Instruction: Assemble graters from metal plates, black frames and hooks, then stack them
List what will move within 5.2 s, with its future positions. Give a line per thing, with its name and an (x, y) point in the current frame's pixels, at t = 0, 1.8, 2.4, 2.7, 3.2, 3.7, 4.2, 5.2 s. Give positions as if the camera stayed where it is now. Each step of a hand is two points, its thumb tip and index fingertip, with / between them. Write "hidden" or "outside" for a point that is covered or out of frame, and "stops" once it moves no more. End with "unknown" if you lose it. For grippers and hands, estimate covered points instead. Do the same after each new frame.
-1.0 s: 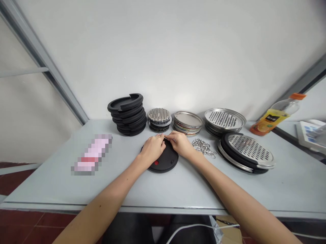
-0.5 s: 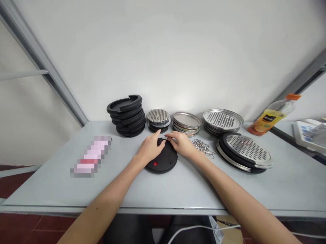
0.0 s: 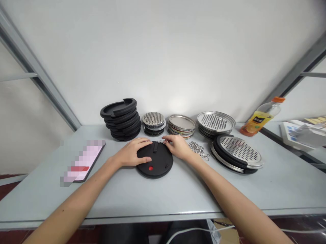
round metal grater with black frame and hook: (155, 159) (150, 145) (163, 149) (164, 152) (147, 138) (147, 144) (151, 138) (154, 148)
left hand: (151, 159)/(154, 143) (129, 134)/(143, 134) (149, 165)/(152, 139) (153, 166)/(160, 149) (141, 142)/(142, 136) (146, 148)/(144, 141) (135, 141)/(140, 129) (145, 152)/(151, 144)
right hand: (166, 141)/(161, 139) (162, 138)/(160, 138) (167, 131)/(163, 132) (165, 132)/(162, 136) (169, 127)/(158, 144) (156, 153)/(156, 130) (159, 143)/(161, 140) (156, 151)/(151, 143)

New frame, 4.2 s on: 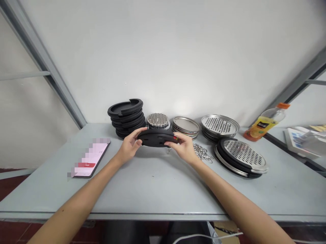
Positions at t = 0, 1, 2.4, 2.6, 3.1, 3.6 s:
round metal grater with black frame and hook: (157, 138) (160, 148) (176, 138) (211, 147) (252, 155) (250, 154)
left hand: (142, 140)/(147, 129) (151, 151)/(157, 144) (148, 141)/(150, 139) (150, 143)/(152, 142) (150, 144)/(152, 147) (151, 146)/(153, 148)
right hand: (165, 143)/(167, 140) (162, 151)/(157, 143) (186, 148)/(180, 139) (222, 160)/(213, 148) (267, 166)/(254, 151) (254, 167)/(251, 152)

